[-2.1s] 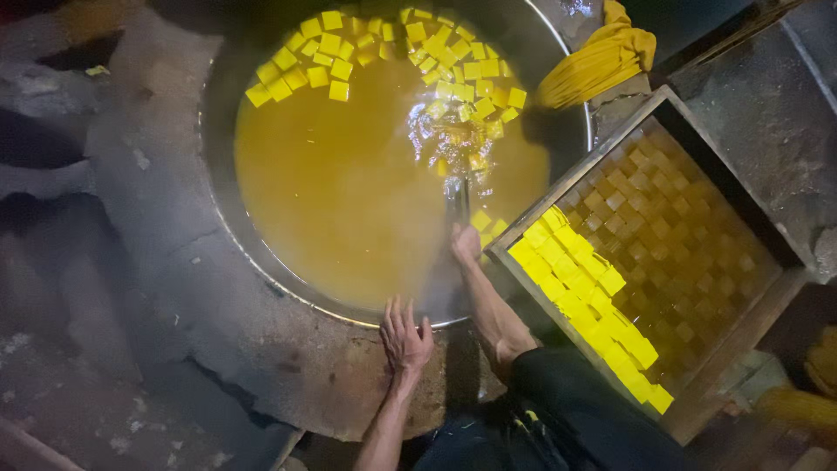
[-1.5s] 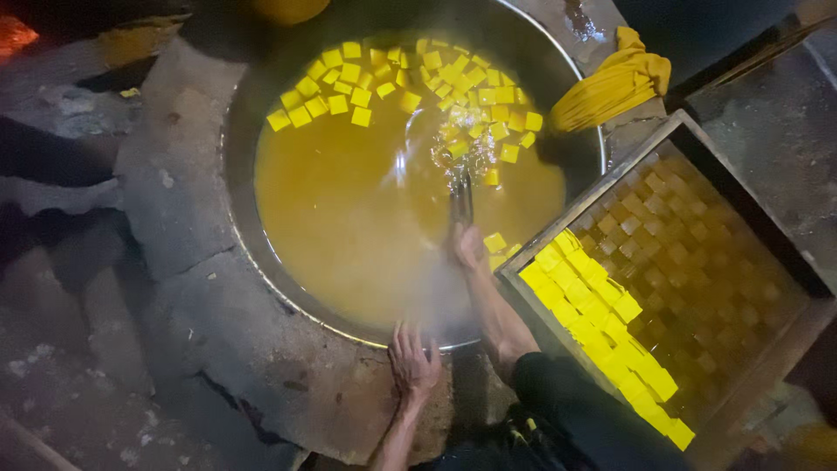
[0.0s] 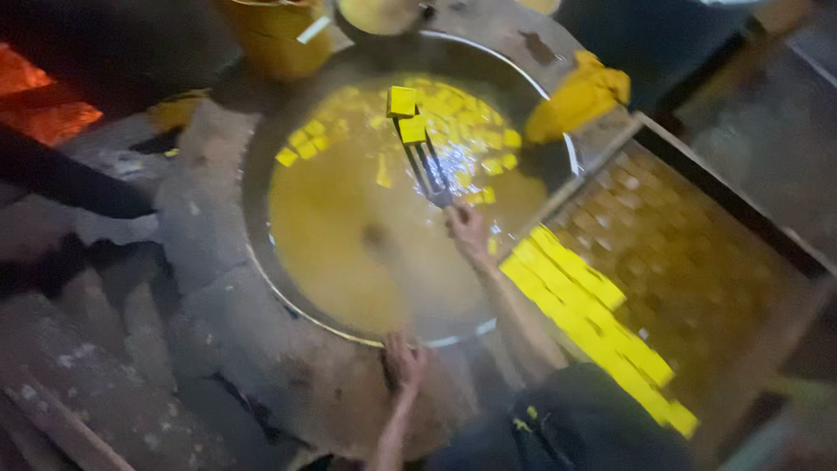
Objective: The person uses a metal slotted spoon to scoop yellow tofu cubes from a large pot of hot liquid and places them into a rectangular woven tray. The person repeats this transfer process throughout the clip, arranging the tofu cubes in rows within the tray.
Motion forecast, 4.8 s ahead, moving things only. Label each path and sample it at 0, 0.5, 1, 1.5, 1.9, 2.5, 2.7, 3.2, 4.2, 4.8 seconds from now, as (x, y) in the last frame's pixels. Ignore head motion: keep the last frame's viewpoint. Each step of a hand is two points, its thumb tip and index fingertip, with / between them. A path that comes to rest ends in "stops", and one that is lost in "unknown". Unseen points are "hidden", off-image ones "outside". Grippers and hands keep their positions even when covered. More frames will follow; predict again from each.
metal slotted spoon: (422, 160) (686, 385) (718, 447) (769, 454) (769, 455) (443, 230) (392, 239) (394, 162) (348, 167) (653, 325)
pair of yellow tofu cubes: (407, 115) (651, 332) (665, 399) (666, 405) (677, 408) hidden hidden hidden hidden hidden
row of three yellow tofu cubes: hidden hidden hidden hidden hidden hidden hidden hidden (324, 141) (632, 299)
left hand: (421, 338)/(400, 322) (420, 371)/(413, 363) (578, 362)/(579, 353) (651, 391)/(673, 374) (646, 407)/(672, 392) (401, 330)/(386, 316) (408, 312)/(392, 292) (429, 325)/(405, 307) (424, 320)/(402, 303) (413, 337)/(403, 324)
right hand: (445, 205)/(444, 210) (727, 450)/(736, 442) outside outside outside (483, 291)/(481, 291) (415, 257)/(418, 266) (406, 167)/(419, 166) (369, 191)/(376, 196) (690, 379)/(699, 372)

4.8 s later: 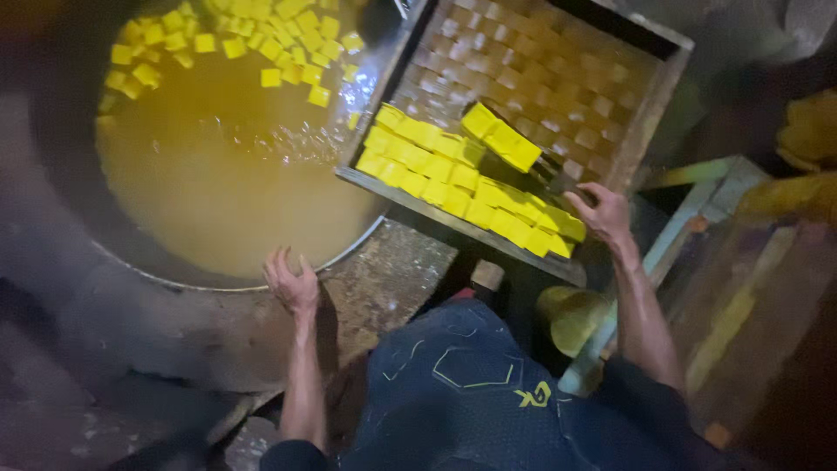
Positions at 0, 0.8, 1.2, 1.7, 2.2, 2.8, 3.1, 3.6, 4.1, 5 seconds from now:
metal slotted spoon: (526, 157) (554, 195) (587, 144) (253, 93) (281, 116) (251, 48) (243, 64) (208, 57) (484, 124) (605, 226)
row of three yellow tofu cubes: (501, 137) (512, 178) (489, 159) (480, 152) hidden hidden hidden hidden hidden hidden
yellow tofu cube: hidden hidden hidden hidden hidden hidden hidden (154, 19) (449, 89) (548, 200)
left hand: (303, 257)/(286, 248) (486, 156)/(497, 125) (448, 165)/(456, 132) (338, 225)/(312, 212) (365, 243)/(346, 231) (370, 239)/(350, 232) (379, 243)/(355, 230) (348, 234)/(335, 224) (329, 239)/(322, 233) (533, 199)/(542, 179)
right hand: (565, 196)/(576, 186) (599, 238)/(610, 226) (597, 208)/(604, 201) (295, 125)/(304, 142) (273, 126)/(291, 134) (268, 67)/(286, 63) (251, 73)/(276, 91) (250, 93)/(263, 104) (534, 187)/(537, 182) (628, 278)/(645, 278)

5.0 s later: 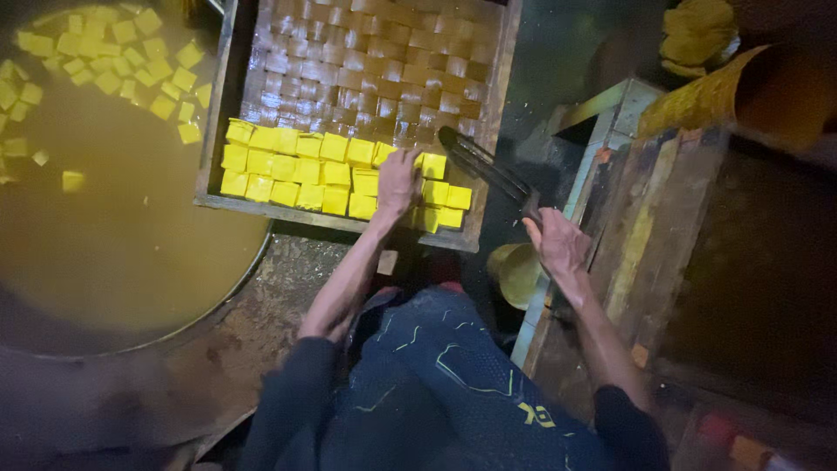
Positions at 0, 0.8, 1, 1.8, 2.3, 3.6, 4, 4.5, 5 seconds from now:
metal slotted spoon: (493, 177) (273, 124) (93, 165) (36, 142) (89, 104) (366, 97) (274, 85) (111, 183) (200, 159)
yellow tofu cube: (430, 166) (421, 148) (421, 148) hidden hidden hidden hidden hidden hidden
pair of yellow tofu cubes: hidden hidden hidden outside (39, 87) (243, 103) (245, 95) stops
left hand: (421, 168)/(422, 145) (195, 241)/(168, 242) (211, 253)/(176, 253) (249, 259)/(223, 260) (238, 262)/(216, 269) (261, 80)/(247, 66) (197, 183)/(166, 176) (214, 275)/(176, 278) (227, 282)/(192, 285)
right hand: (525, 222)/(541, 217) (333, 171)/(336, 167) (170, 188)/(190, 199) (62, 157)/(83, 159) (170, 126)/(183, 135) (409, 140)/(418, 130) (329, 141)/(337, 149) (139, 195)/(166, 214) (171, 159)/(187, 177)

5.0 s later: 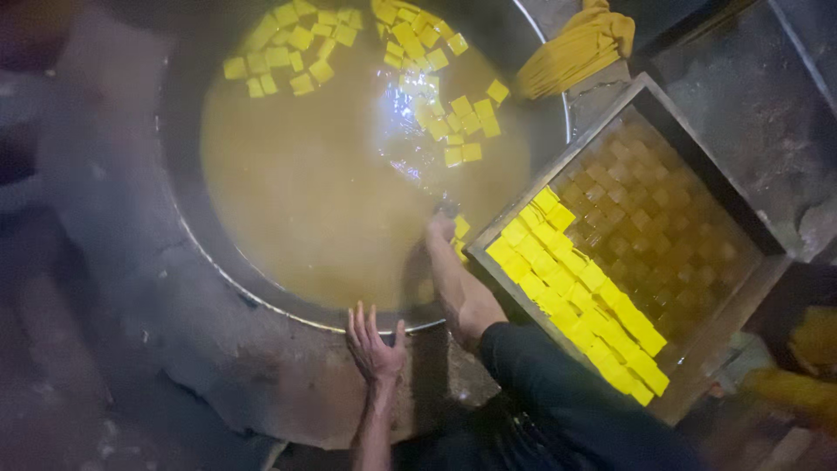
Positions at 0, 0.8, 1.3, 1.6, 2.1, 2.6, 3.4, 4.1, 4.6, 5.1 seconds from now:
metal slotted spoon: (447, 209) (452, 125) (449, 94) (570, 196) (648, 311) (614, 244) (682, 350) (628, 277) (547, 210) (409, 173)
pair of yellow tofu cubes: hidden (448, 102) (442, 64) (554, 184) (633, 301) (564, 230) (572, 231) (579, 232) stops
left hand: (401, 324)/(370, 305) (397, 324)/(370, 309) (382, 317)/(356, 305) (368, 323)/(346, 313) (482, 308)/(474, 291) (483, 343)/(476, 328) (613, 264)/(631, 241) (572, 257)/(588, 232) (394, 291)/(363, 272) (414, 304)/(383, 282)
right hand: (426, 193)/(424, 212) (450, 125)/(451, 150) (458, 139)/(453, 150) (597, 261)/(595, 258) (675, 374)/(674, 368) (626, 287)/(634, 287) (682, 415)/(684, 412) (637, 327)/(650, 326) (568, 262)/(565, 248) (405, 192)/(406, 216)

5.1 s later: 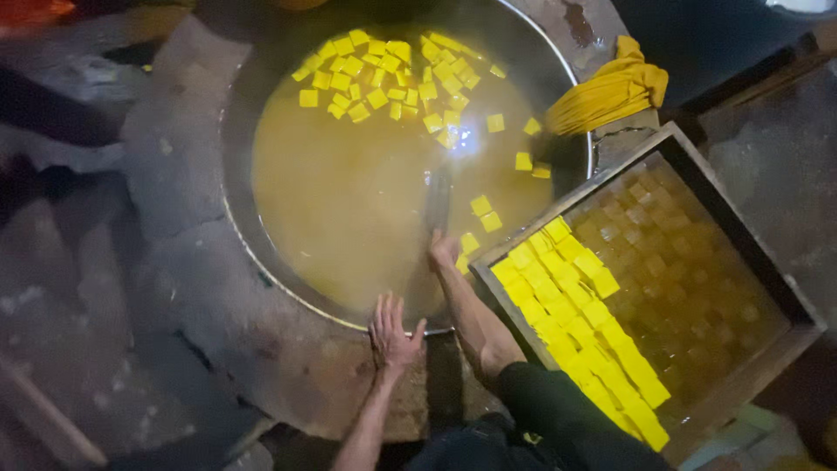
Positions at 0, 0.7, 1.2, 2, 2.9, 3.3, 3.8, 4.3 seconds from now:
metal slotted spoon: (439, 199) (454, 121) (537, 161) (640, 351) (665, 388) (701, 360) (418, 207) (461, 145)
row of three yellow tofu cubes: hidden (463, 97) (538, 139) (624, 326) (632, 334) stops
left hand: (424, 322)/(399, 296) (423, 332)/(399, 310) (409, 322)/(386, 305) (480, 350)/(475, 335) (644, 326)/(658, 315) (529, 300)/(534, 275) (418, 306)/(394, 281) (414, 327)/(395, 311)
right hand: (433, 216)/(430, 239) (446, 128)/(449, 144) (545, 227)/(541, 229) (664, 404)/(675, 402) (680, 455)/(696, 453) (692, 428)/(706, 426) (438, 234)/(436, 253) (460, 150)/(473, 170)

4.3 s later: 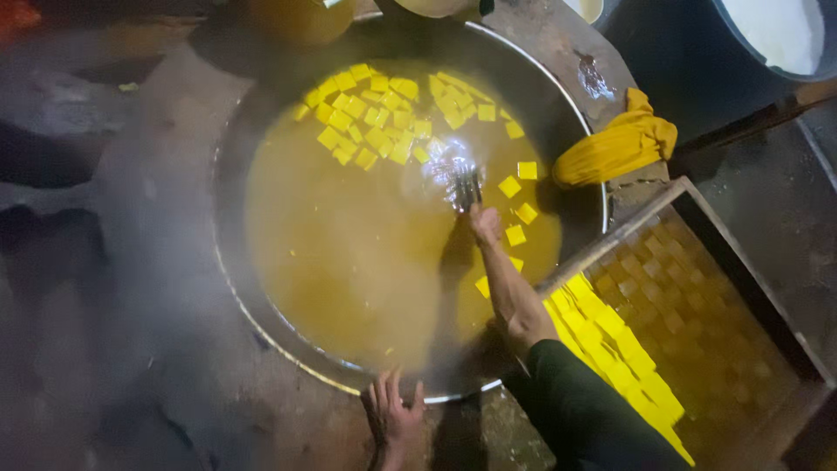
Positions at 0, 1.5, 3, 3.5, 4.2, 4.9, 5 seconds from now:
metal slotted spoon: (467, 187) (478, 221) (557, 178) (706, 458) outside outside outside
pair of yellow tofu cubes: hidden (490, 188) (562, 116) (687, 417) (684, 444) (669, 439) (671, 438)
left hand: (418, 384)/(396, 366) (382, 428)/(366, 410) (390, 417)/(364, 399) (379, 412)/(357, 396) (601, 422)/(602, 403) (678, 428)/(690, 422) (681, 425)/(691, 417)
right hand: (466, 193)/(478, 212) (468, 243)/(459, 261) (563, 230)/(556, 232) outside outside outside outside

